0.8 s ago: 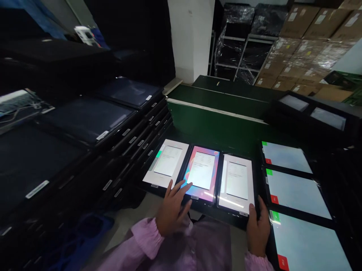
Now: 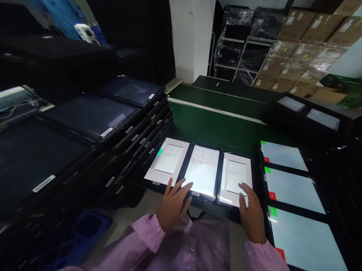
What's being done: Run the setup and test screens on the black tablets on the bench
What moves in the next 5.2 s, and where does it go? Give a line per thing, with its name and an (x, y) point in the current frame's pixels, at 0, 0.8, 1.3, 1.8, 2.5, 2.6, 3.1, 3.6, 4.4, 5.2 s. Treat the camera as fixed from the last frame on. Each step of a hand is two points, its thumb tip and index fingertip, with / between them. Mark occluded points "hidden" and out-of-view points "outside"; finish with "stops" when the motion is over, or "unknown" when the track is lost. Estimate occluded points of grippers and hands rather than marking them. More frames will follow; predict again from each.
left hand: (188, 197)/(194, 186) (191, 192)/(194, 178) (208, 200)/(213, 186) (196, 197)/(200, 183) (205, 191)/(210, 180) (205, 192)/(210, 181) (170, 178)/(172, 169) (170, 179)/(173, 170) (231, 186)/(239, 178) (231, 179)/(240, 174)
right hand: (242, 195)/(240, 185) (201, 214)/(195, 211) (246, 197)/(246, 188) (241, 194)/(243, 183) (248, 200)/(254, 191) (251, 202)/(261, 194) unknown

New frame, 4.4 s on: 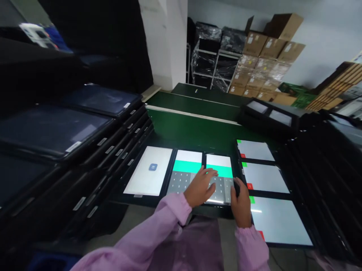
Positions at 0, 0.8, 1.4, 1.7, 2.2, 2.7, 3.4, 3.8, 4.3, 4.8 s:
left hand: (213, 183)/(220, 175) (213, 177)/(221, 171) (205, 186)/(213, 181) (191, 188)/(199, 179) (176, 185)/(181, 173) (188, 174)/(195, 168) (192, 174)/(200, 169) (171, 181)/(182, 172) (177, 178)/(186, 171) (187, 174)/(196, 166)
right hand: (233, 187)/(234, 178) (233, 178)/(232, 171) (227, 180)/(226, 172) (226, 178)/(225, 172) (233, 183)/(237, 176) (238, 192)/(239, 184) stops

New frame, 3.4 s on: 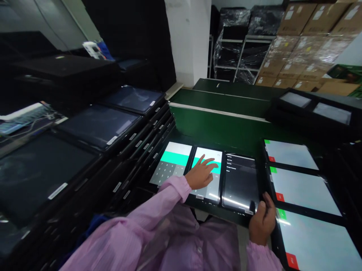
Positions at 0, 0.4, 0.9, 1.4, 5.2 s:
left hand: (211, 174)/(220, 169) (190, 178)/(201, 170) (196, 176)/(205, 170) (206, 173)/(215, 166) (172, 167)/(175, 156)

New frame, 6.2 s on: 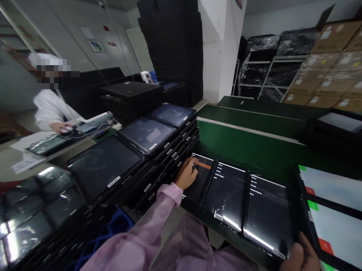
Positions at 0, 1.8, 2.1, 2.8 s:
left hand: (195, 170)/(201, 161) (174, 180)/(175, 175) (181, 187)/(179, 176) (207, 211)/(209, 191)

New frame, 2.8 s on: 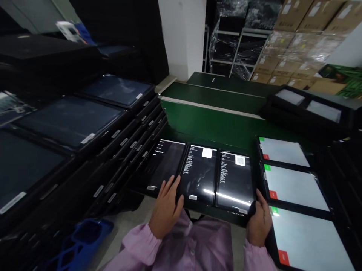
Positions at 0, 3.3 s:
left hand: (181, 195)/(181, 176) (174, 163)/(180, 153)

